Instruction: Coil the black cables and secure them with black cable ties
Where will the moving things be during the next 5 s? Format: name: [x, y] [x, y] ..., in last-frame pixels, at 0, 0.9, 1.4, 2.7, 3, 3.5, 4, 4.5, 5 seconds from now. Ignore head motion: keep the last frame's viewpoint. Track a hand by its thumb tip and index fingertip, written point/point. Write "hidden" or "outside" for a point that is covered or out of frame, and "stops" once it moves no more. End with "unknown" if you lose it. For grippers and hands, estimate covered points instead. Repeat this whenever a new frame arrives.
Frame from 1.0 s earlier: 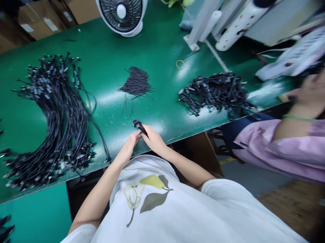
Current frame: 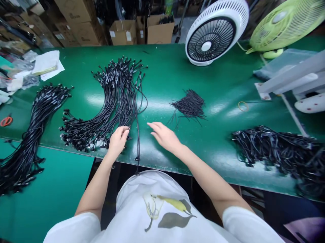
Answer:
black cable: hidden [137, 135] [139, 129] [139, 115] [141, 100] [164, 136] [147, 125] [163, 145] [165, 147]
left hand: [127, 130]/[128, 128] [136, 146]/[138, 137] [140, 145]/[142, 137] [113, 152]/[116, 155] [109, 142]/[113, 144] [147, 149]/[149, 155] [136, 131]/[140, 129] [160, 141]/[160, 152] [161, 146]/[157, 156]
right hand: [152, 131]/[149, 123] [136, 126]/[139, 130] [138, 117]/[141, 120] [166, 83]/[165, 84] [194, 93]/[188, 84] [178, 132]/[181, 129] [174, 158]/[175, 160] [174, 129]/[167, 140] [172, 137]/[163, 138]

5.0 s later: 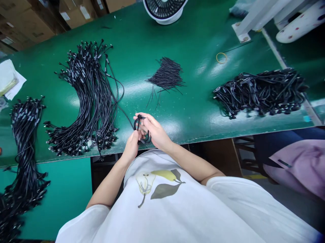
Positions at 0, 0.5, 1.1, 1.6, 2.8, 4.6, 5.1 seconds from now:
black cable: [142, 130] [147, 130] [152, 137] [150, 140] [145, 116] hidden [144, 139]
left hand: [137, 130]/[139, 140] [147, 132]/[149, 133] [153, 139]/[157, 147] [151, 139]/[149, 145] [145, 120]/[145, 125] [150, 128]/[149, 124] [151, 133]/[150, 133]
right hand: [143, 118]/[139, 121] [146, 106]/[140, 113] [153, 105]/[149, 124] [155, 137]/[156, 138] [178, 83]/[181, 86] unknown

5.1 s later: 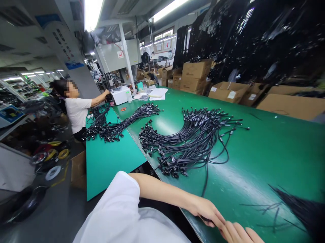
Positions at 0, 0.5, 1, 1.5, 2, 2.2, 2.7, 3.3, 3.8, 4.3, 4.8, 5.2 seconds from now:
black cable: [207, 220] [223, 216] [239, 216] [254, 220] [255, 230] [243, 232] [268, 240] outside hidden hidden hidden hidden
black cable: [207, 175] [207, 175] [207, 175] [207, 175] [207, 175] [207, 175] [207, 175] [207, 175] [207, 175] [202, 177] [208, 142] [200, 114]
black cable tie: hidden hidden hidden hidden [246, 229] [254, 234] outside hidden hidden hidden hidden hidden

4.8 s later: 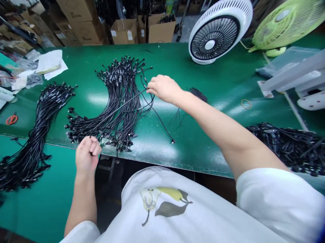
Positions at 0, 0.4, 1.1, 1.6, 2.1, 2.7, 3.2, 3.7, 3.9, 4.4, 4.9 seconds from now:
black cable: [129, 101] [97, 82] [152, 121] [171, 136] [153, 125] [174, 144] [171, 147] [176, 151] [182, 150] [188, 151] [189, 153]
left hand: [93, 138]/[96, 141] [109, 141]/[112, 147] [117, 139]/[118, 140] [152, 139]/[154, 145] [137, 123]/[143, 127] [167, 137]/[167, 148] [165, 139]/[165, 151] [176, 146]/[171, 159] [185, 151]/[178, 155] [188, 162]/[184, 163] [190, 157]/[185, 162]
right hand: [145, 87]/[148, 89] [130, 64]/[122, 72] [180, 148]/[183, 154] [191, 132]/[188, 131] [194, 146]/[190, 145] [181, 130]/[175, 139] [172, 137]/[168, 139] [175, 131]/[170, 133] [184, 125]/[174, 130] [197, 127]/[185, 137] [200, 126]/[190, 139]

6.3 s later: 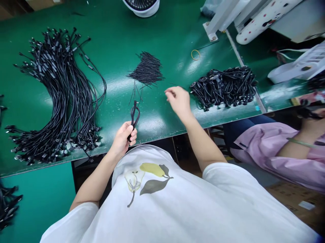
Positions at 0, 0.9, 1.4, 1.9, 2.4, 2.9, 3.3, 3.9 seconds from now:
black cable: [134, 122] [128, 130] [135, 136] [131, 121] [129, 118] [127, 120] [128, 123] [125, 121]
black cable tie: [167, 97] hidden hidden hidden [129, 119] [128, 124] [129, 124] hidden
left hand: [136, 125]/[135, 123] [131, 132]/[133, 130] [137, 137]/[134, 138] [129, 123]/[133, 126] [126, 129]/[132, 132] [129, 127]/[130, 120] [129, 135]/[135, 134] [128, 124]/[134, 119]
right hand: [165, 96]/[162, 96] [132, 135]/[133, 134] [135, 139]/[135, 137] [132, 126]/[134, 127] [128, 117]/[133, 124] [129, 124]/[131, 128] [129, 123]/[135, 128] [128, 129]/[131, 122]

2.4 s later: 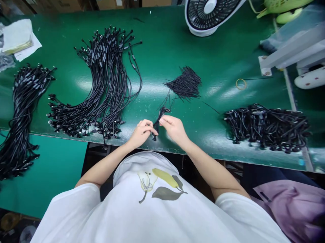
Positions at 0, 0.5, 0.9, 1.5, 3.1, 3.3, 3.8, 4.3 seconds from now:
left hand: [151, 131]/[156, 136] [156, 130]/[159, 124] [155, 138]/[160, 138] [160, 127]/[164, 125] [122, 121]/[117, 114] [118, 114]/[119, 113] [106, 125]/[103, 113] [89, 119]/[90, 116]
right hand: [159, 121]/[160, 128] [156, 127]/[155, 132] [160, 126]/[162, 133] [155, 132]/[158, 125] unknown

